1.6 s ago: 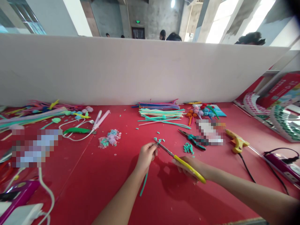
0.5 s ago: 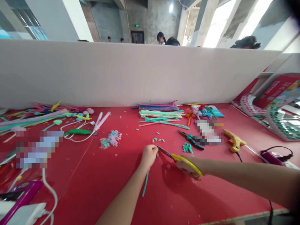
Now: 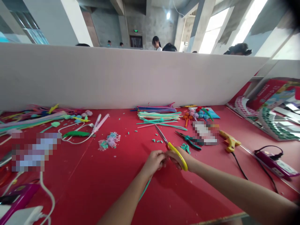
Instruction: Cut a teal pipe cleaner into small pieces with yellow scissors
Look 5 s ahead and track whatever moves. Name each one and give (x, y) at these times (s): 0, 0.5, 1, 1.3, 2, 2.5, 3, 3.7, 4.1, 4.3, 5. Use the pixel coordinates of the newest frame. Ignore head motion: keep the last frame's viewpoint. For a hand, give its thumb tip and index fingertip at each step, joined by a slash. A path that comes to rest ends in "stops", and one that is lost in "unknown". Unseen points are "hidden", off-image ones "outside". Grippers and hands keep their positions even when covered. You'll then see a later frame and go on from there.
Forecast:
yellow-handled scissors: (172, 148) (176, 145) (180, 161) (179, 161) (178, 159) (177, 157) (178, 159) (176, 146) (180, 160) stops
teal pipe cleaner: (150, 179) (149, 177) (147, 174) (146, 174) (146, 175) (145, 176) (145, 175) (148, 175) (145, 176) stops
left hand: (166, 155)/(167, 159) (165, 151)/(165, 157) (158, 146)/(158, 149) (158, 147)/(159, 147) (158, 148)/(159, 151) (157, 150)/(154, 154) (158, 150)/(157, 155) (162, 149)/(163, 155) (158, 146)/(159, 149) (158, 147)/(159, 149) (158, 148)/(159, 151)
right hand: (168, 154)/(172, 160) (171, 149)/(176, 155) (176, 164)/(183, 171) (175, 164)/(182, 171) (174, 162)/(184, 173) (177, 166)/(184, 167) (178, 166)/(186, 168) (172, 149)/(176, 157) (176, 162)/(183, 171) (175, 162)/(182, 170) (176, 165)/(185, 170)

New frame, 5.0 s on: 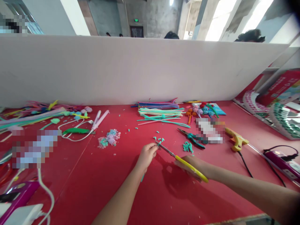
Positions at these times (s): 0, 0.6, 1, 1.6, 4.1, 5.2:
yellow-handled scissors: (180, 160) (181, 160) (176, 147) (177, 145) (182, 160) (184, 161)
teal pipe cleaner: (143, 176) (158, 146) (165, 151) (169, 153) (158, 145) (159, 144)
left hand: (159, 147)/(160, 150) (158, 150)/(156, 155) (165, 152)/(167, 158) (168, 153)/(168, 158) (159, 150)/(157, 157) (158, 146)/(161, 149)
right hand: (178, 166)/(188, 171) (181, 169)/(190, 173) (172, 152)/(177, 160) (173, 150)/(178, 155) (182, 169)/(193, 174) (180, 166)/(191, 173)

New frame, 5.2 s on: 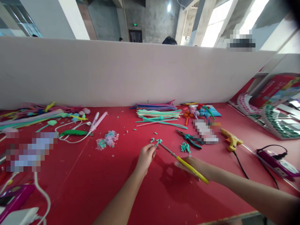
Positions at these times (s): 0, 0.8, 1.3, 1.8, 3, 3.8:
left hand: (156, 147)/(159, 149) (158, 147)/(159, 150) (157, 150)/(154, 156) (160, 151)/(161, 156) (159, 146)/(159, 150) (159, 147)/(160, 149)

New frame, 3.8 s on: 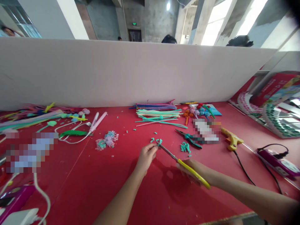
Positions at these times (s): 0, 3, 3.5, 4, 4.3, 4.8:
yellow-handled scissors: (183, 164) hidden (176, 145) (174, 146) (175, 144) (181, 162)
teal pipe cleaner: (158, 145) (157, 146) (166, 154) (167, 154) (165, 150) (158, 145)
left hand: (158, 147)/(160, 149) (157, 151)/(156, 157) (165, 154)/(167, 161) (167, 155)/(168, 162) (163, 151)/(164, 156) (158, 146)/(160, 149)

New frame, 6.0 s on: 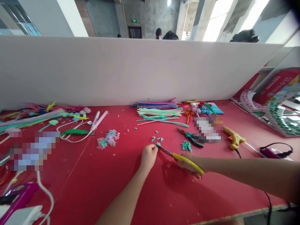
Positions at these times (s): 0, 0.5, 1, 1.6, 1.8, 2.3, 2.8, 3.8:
yellow-handled scissors: (179, 157) (177, 146) (177, 143) (183, 163) (182, 163) (182, 162) (181, 157) (179, 148)
teal pipe cleaner: (157, 144) (164, 149) (168, 152) (157, 144) (158, 144) (158, 144) (157, 145) (164, 147)
left hand: (158, 149)/(155, 154) (164, 150)/(165, 155) (168, 153)/(169, 159) (158, 145)/(160, 148) (158, 145)/(160, 148) (158, 146)/(160, 149) (157, 148)/(156, 154) (164, 149)/(165, 154)
right hand: (177, 166)/(186, 170) (172, 150)/(176, 157) (172, 150)/(179, 157) (178, 167)/(188, 175) (177, 165)/(184, 174) (177, 165)/(186, 174) unknown

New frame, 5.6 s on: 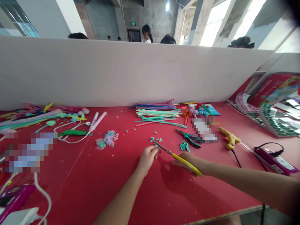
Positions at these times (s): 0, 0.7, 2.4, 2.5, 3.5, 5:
yellow-handled scissors: (178, 158) (177, 143) (180, 157) (182, 151) (184, 160) hidden
teal pipe cleaner: (157, 146) (166, 151) (159, 147) (163, 150) (158, 145) (160, 148)
left hand: (159, 149)/(160, 154) (165, 151)/(166, 157) (159, 147)/(161, 152) (163, 150)/(165, 156) (158, 146)/(158, 150) (160, 148)/(162, 153)
right hand: (175, 163)/(185, 168) (171, 147)/(176, 156) (175, 161)/(187, 169) (175, 155)/(183, 163) (179, 162)/(185, 169) unknown

